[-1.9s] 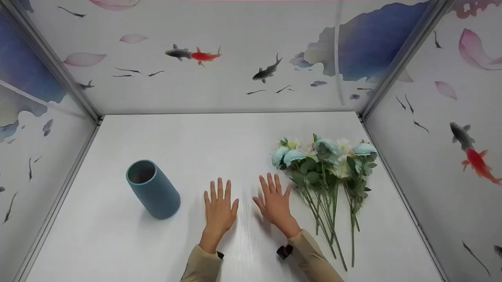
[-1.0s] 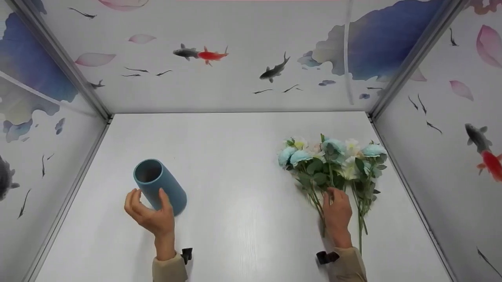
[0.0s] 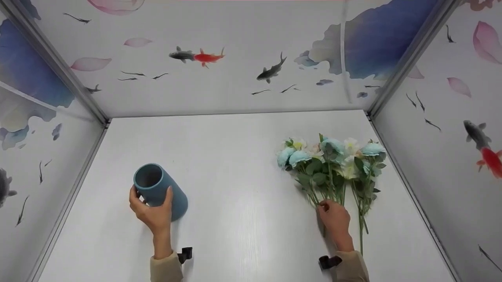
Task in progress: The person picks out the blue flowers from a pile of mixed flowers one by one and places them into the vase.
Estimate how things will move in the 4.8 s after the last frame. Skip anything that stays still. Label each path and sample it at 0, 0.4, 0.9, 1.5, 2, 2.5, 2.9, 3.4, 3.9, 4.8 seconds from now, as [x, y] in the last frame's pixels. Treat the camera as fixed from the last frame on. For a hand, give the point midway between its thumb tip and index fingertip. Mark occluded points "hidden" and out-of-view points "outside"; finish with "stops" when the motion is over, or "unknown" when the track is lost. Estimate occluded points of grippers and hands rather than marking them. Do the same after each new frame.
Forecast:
teal ceramic vase: [161, 192] [168, 192] [182, 191] [198, 190] [213, 190] [219, 191] [225, 191] stops
blue flower stem: [305, 176] [306, 174] [304, 164] [297, 152] [289, 146] [275, 140] [266, 137] [262, 134] [254, 130] [233, 123]
left hand: [158, 187] [166, 187] [180, 186] [198, 185] [213, 185] [220, 185] [227, 186] [241, 186] [258, 187] [242, 182]
right hand: [321, 206] [323, 205] [322, 198] [310, 188] [297, 183] [281, 177] [273, 174] [265, 172] [258, 169] [259, 172]

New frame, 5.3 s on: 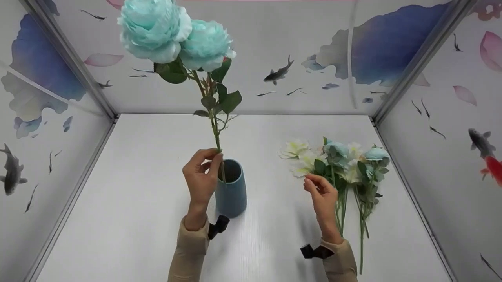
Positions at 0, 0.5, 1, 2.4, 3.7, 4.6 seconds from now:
blue flower stem: [209, 94] [208, 90] [212, 101] [212, 117] [208, 135] [222, 152]
left hand: [226, 154] [225, 148] [226, 154] [226, 164] [227, 168] [231, 174]
right hand: [309, 179] [332, 188] [338, 193] [340, 199] [339, 203] [341, 206]

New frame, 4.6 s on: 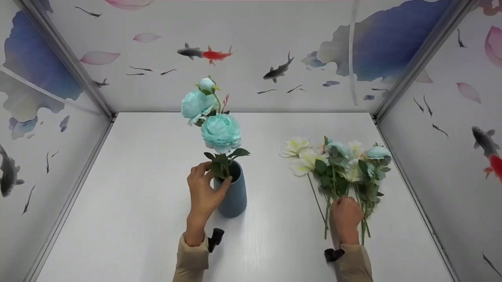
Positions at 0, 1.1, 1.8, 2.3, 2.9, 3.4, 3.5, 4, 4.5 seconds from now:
blue flower stem: [336, 174] [336, 174] [337, 174] [345, 165] [349, 146] [339, 138] [335, 137] [319, 136] [310, 137]
left hand: [230, 174] [241, 188] [240, 189] [241, 189] [244, 190] [247, 190] [249, 190] [259, 192] [264, 195]
right hand: [342, 205] [346, 206] [344, 214] [348, 203] [342, 186] [327, 178] [324, 177] [309, 177] [300, 177]

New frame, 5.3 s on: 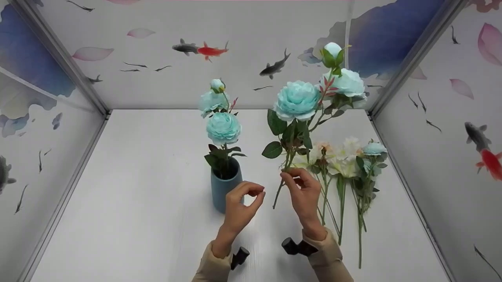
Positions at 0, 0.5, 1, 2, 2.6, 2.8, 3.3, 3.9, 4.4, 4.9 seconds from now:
blue flower stem: [296, 133] [287, 136] [278, 141] [272, 143] [270, 142] [268, 142] [260, 137] [231, 124] [214, 106] [205, 90]
left hand: [268, 192] [270, 192] [270, 191] [269, 191] [268, 192] [266, 191] [258, 189] [239, 182] [230, 169] [226, 157]
right hand: [287, 174] [279, 176] [272, 179] [270, 181] [268, 182] [269, 181] [287, 183] [333, 190] [348, 193] [350, 194]

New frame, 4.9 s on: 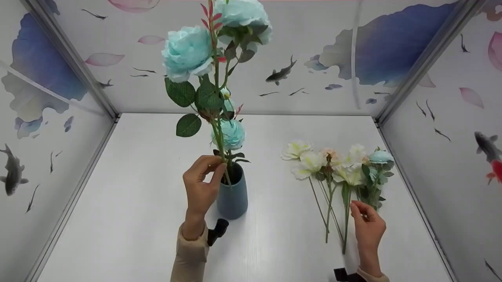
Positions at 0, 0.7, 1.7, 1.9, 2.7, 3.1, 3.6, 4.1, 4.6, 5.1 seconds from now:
blue flower stem: [211, 97] [218, 91] [220, 106] [220, 109] [215, 117] [217, 123] [221, 133] [221, 142] [222, 151] [221, 161]
left hand: [230, 163] [231, 156] [230, 168] [229, 169] [230, 173] [230, 176] [231, 180] stops
right hand: [355, 202] [356, 203] [364, 208] [368, 212] [375, 224] stops

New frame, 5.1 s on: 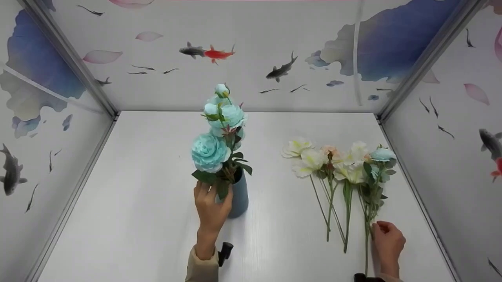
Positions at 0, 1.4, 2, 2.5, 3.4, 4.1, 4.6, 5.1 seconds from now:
blue flower stem: [373, 188] [373, 188] [373, 187] [376, 183] [380, 164] [374, 160] [357, 155] [344, 152]
left hand: [232, 182] [258, 202] [256, 202] [258, 202] [258, 203] [263, 202] [269, 202] [272, 203]
right hand: [378, 223] [379, 222] [372, 220] [377, 217] [374, 200] [367, 197] [353, 193] [340, 190]

